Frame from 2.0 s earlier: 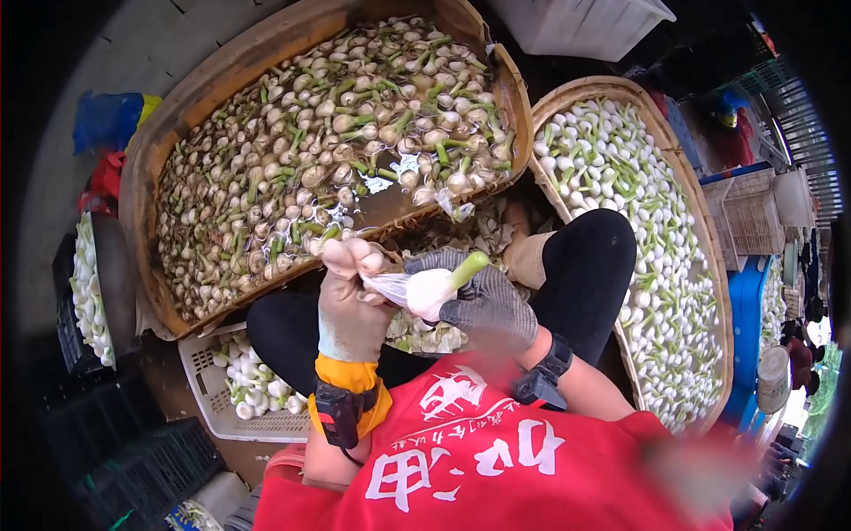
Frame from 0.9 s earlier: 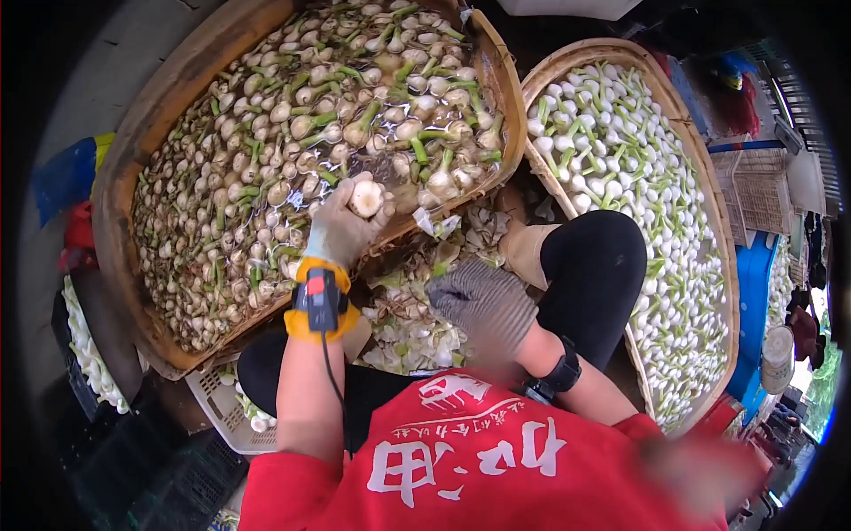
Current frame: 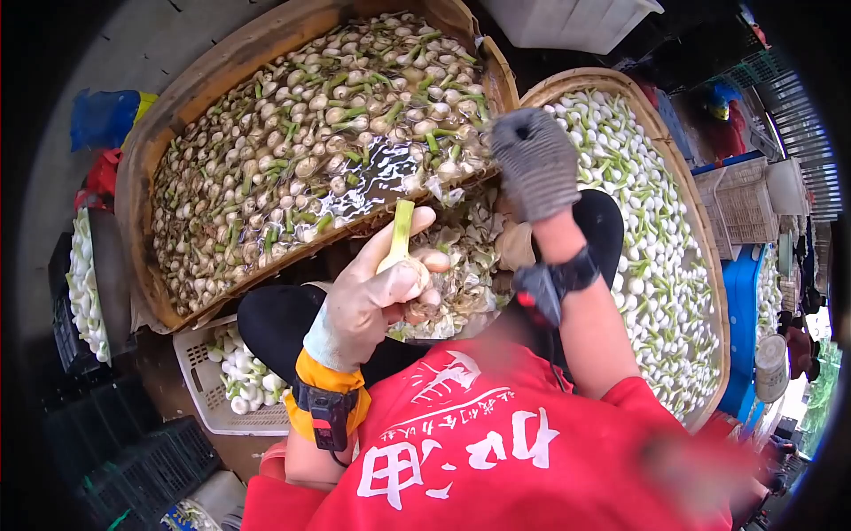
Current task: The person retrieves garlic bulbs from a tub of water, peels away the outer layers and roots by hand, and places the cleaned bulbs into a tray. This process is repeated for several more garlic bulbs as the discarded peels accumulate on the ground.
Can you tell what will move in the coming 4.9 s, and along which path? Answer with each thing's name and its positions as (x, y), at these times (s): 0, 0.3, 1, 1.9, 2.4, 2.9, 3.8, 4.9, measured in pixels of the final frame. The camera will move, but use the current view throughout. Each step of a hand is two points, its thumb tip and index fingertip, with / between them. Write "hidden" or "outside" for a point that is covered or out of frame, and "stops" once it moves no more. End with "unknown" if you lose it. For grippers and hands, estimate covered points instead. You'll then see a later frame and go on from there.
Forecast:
garlic bulb with green stalk: (402, 268) (407, 281) (425, 276) (429, 236) (383, 270) hidden hidden hidden
garlic bulb with green stalk: hidden hidden hidden hidden hidden hidden (389, 182) (388, 289)
small metal peeling knife: hidden (425, 219) (443, 194) hidden hidden (526, 193) hidden (433, 191)
left hand: (408, 266)/(423, 225) (395, 262)/(435, 256) (409, 248)/(451, 255) (435, 293)/(425, 222) (351, 261)/(393, 229) (415, 279)/(417, 279) (357, 157)/(405, 167) (386, 270)/(418, 269)
right hand: (496, 126)/(501, 130) (445, 228)/(439, 222) (455, 223)/(448, 214) (462, 234)/(472, 220) (443, 260)/(439, 201) (528, 201)/(535, 166) (428, 236)/(432, 225) (447, 177)/(457, 187)

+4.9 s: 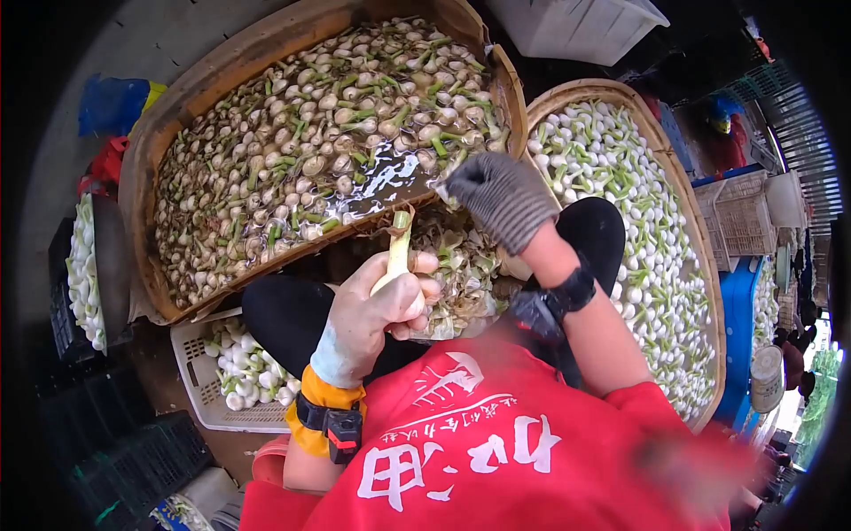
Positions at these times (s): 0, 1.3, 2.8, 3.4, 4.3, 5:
garlic bulb with green stalk: (398, 283) (437, 224) (384, 247) (386, 224) (376, 227) (347, 253)
small metal peeling knife: (443, 191) hidden hidden (378, 252) hidden (443, 187)
left hand: (398, 263)/(426, 266) (398, 197)/(462, 209) (392, 271)/(379, 208) (379, 224)/(400, 197) (379, 246)/(356, 178) (323, 245)/(311, 165)
right hand: (458, 178)/(466, 189) (447, 187)/(446, 143) (426, 264)/(431, 256) (372, 245)/(399, 212) (414, 259)/(419, 251) (445, 182)/(451, 177)

